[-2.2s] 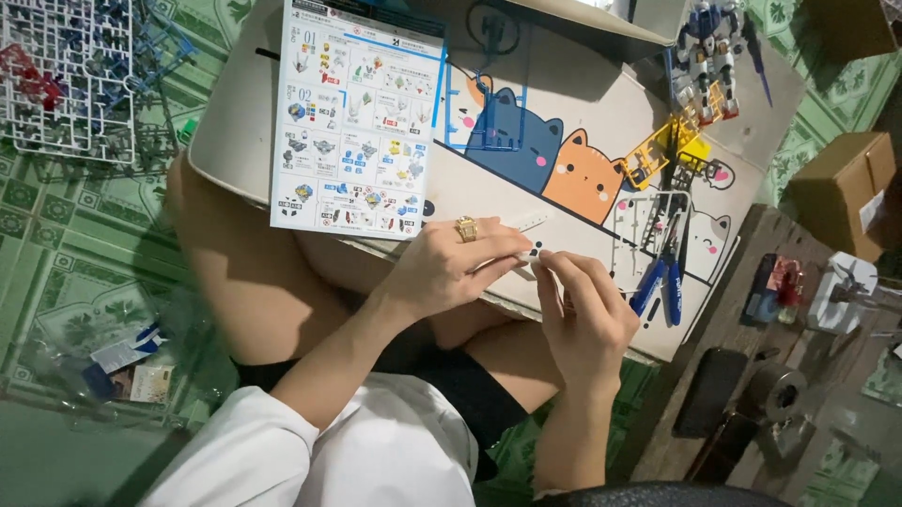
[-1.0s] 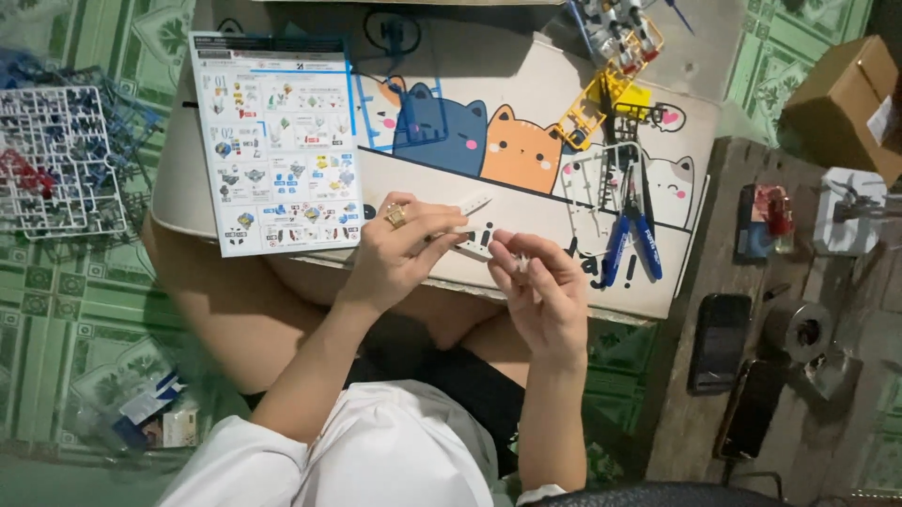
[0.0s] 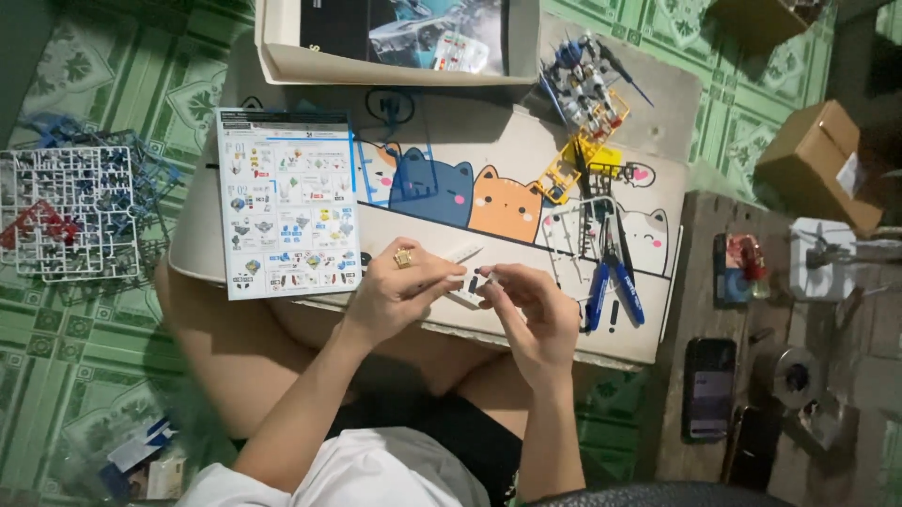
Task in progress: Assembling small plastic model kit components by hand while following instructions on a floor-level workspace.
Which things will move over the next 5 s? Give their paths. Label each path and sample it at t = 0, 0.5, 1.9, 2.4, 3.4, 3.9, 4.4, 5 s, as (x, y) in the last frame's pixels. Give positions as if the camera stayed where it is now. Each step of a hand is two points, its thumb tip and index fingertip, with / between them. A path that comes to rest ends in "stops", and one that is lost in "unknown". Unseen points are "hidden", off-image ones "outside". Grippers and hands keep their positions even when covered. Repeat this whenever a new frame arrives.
small white plastic joint piece: (492, 279) (474, 277) (476, 281) (480, 278) (505, 289) (491, 284) (491, 281) (464, 307)
right hand: (490, 289)/(492, 263) (485, 286)/(472, 266) (483, 283)/(475, 274) (477, 277)/(476, 269) (517, 292)/(499, 268) (487, 296)/(496, 269) (492, 292)/(493, 268) (466, 320)/(466, 298)

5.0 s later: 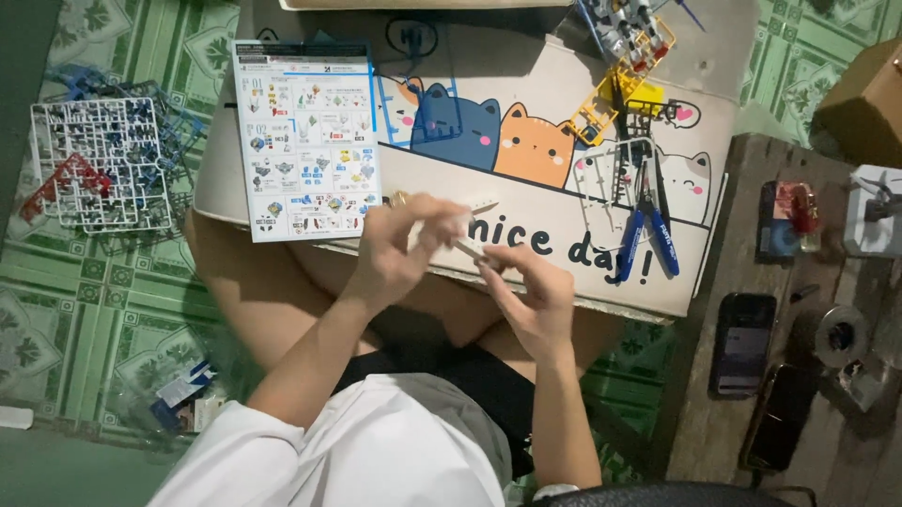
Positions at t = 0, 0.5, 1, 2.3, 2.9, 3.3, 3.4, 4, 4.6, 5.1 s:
long white plastic model part: (454, 221) (492, 315) (528, 366) (626, 460) (619, 462) (602, 437) (596, 434) (578, 436) (570, 424) (564, 404)
small white plastic joint piece: (482, 259) (520, 319) (546, 361) (628, 427) (618, 429) (624, 430) (620, 436) (609, 447) (599, 430) (649, 392)
left hand: (460, 229)/(473, 218) (490, 323)/(499, 309) (525, 375)/(522, 379) (616, 463)/(606, 458) (611, 466)/(610, 463) (596, 451)/(608, 439) (592, 448)/(602, 434) (577, 438)/(594, 436) (574, 418)/(584, 423) (556, 420)/(574, 407)
right hand: (484, 273)/(484, 249) (515, 326)/(512, 292) (550, 365)/(545, 344) (621, 432)/(616, 407) (616, 431)/(612, 414) (610, 435)/(618, 415) (607, 438)/(613, 421) (599, 448)/(607, 434) (592, 435)/(594, 421) (632, 406)/(642, 378)

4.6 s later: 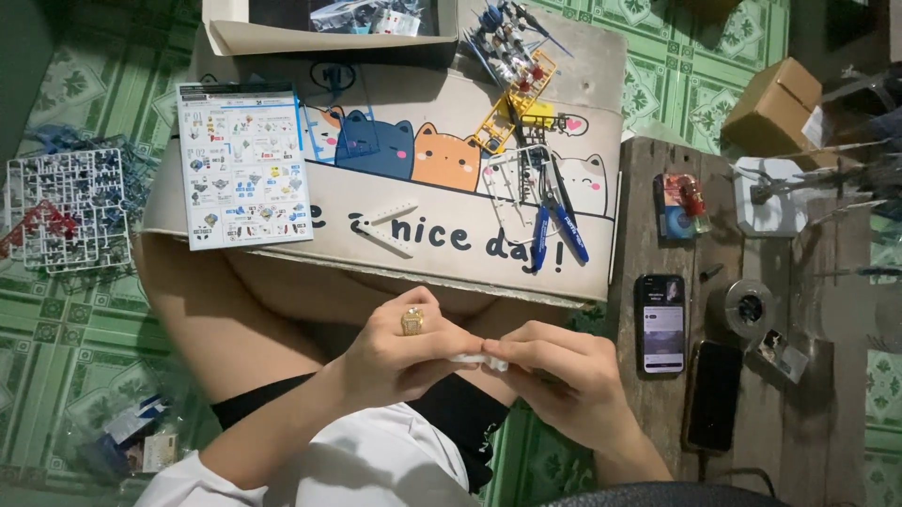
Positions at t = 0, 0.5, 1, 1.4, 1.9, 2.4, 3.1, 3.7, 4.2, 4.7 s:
long white plastic model part: (468, 358) (464, 343) (468, 363) (469, 361) (463, 367) (446, 363) (461, 349) (464, 347) (461, 350) (467, 357)
small white plastic joint piece: (496, 363) (538, 326) (508, 356) (504, 362) hidden hidden (494, 350) (498, 348) (495, 352) (496, 355)
left hand: (472, 354)/(478, 354) (458, 359)/(472, 345) (468, 379)/(477, 361) (466, 371)/(472, 358) (454, 373)/(467, 359) (445, 370)/(455, 361) (458, 364)/(460, 355) (461, 363)/(469, 355) stops
right hand: (493, 372)/(487, 352) (529, 345)/(527, 312) (508, 366)/(500, 346) (505, 377)/(501, 354) (496, 373)/(491, 354) (483, 368)/(474, 349) (495, 368)/(489, 339) (499, 359)/(495, 340) (496, 365)/(490, 345) (495, 368)/(495, 348)

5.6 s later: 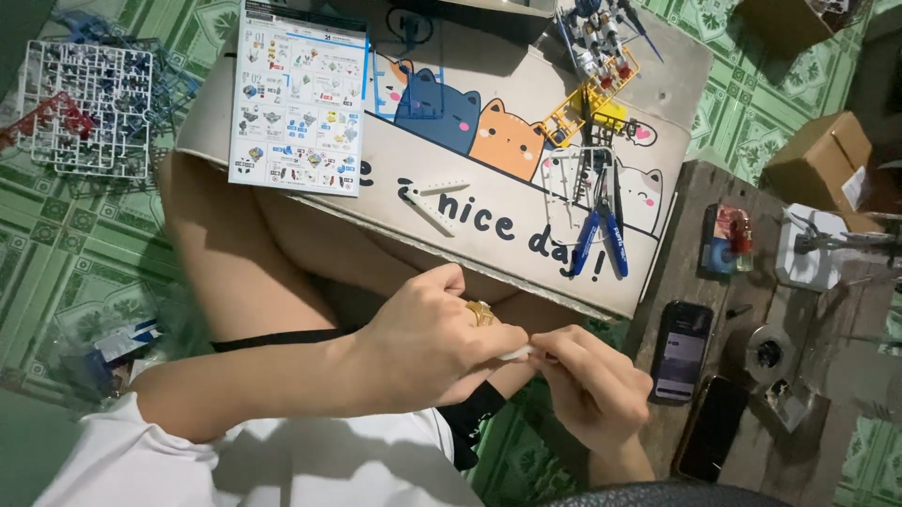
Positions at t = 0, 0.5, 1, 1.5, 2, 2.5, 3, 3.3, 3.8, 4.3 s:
long white plastic model part: (513, 353) (510, 348) (514, 340) (512, 335) (526, 343) (535, 356) (533, 348) (533, 350) (544, 343) (543, 345)
small white plastic joint piece: (534, 352) (533, 348) (538, 340) (562, 334) (561, 340) (566, 349) (567, 345) hidden hidden hidden
left hand: (503, 353)/(499, 349) (489, 350)/(500, 342) (504, 344)/(500, 340) (518, 355)/(521, 370) (527, 353)/(530, 398) (528, 371)/(537, 393) (518, 320)/(542, 368) (523, 321)/(546, 334) (517, 347)/(525, 382) (520, 352)/(521, 372)
right hand: (532, 353)/(538, 344) (526, 353)/(532, 340) (534, 350)/(537, 329) (572, 338)/(544, 323) (575, 337)/(536, 331) (575, 349)/(550, 330) (578, 345)/(566, 328) (569, 342)/(564, 335) (562, 354)/(555, 364) (560, 352)/(554, 365)

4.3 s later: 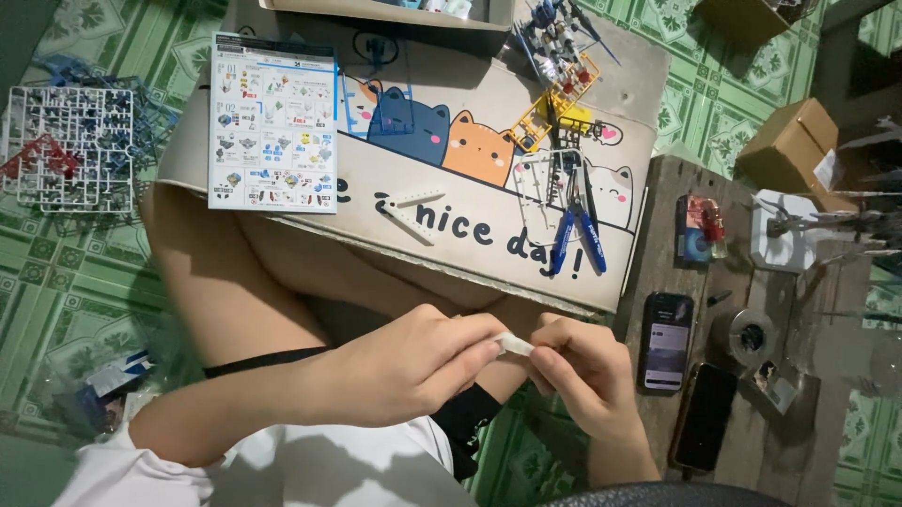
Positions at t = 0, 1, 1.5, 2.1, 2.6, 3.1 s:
long white plastic model part: (513, 344) (498, 346) (508, 344) (547, 356) (541, 358) (535, 360)
small white plastic joint piece: hidden (565, 338) (565, 331) (562, 347) (551, 343) (542, 355)
left hand: (490, 353)/(494, 372) (522, 375)/(546, 333) (528, 354)/(534, 339) (539, 361)/(536, 351) (529, 348)/(535, 335) (515, 361)/(522, 351)
right hand: (534, 351)/(529, 364) (565, 346)/(562, 320) (569, 331)/(555, 318) (565, 347)/(553, 335) (556, 352)/(555, 328) (540, 358)/(557, 341)

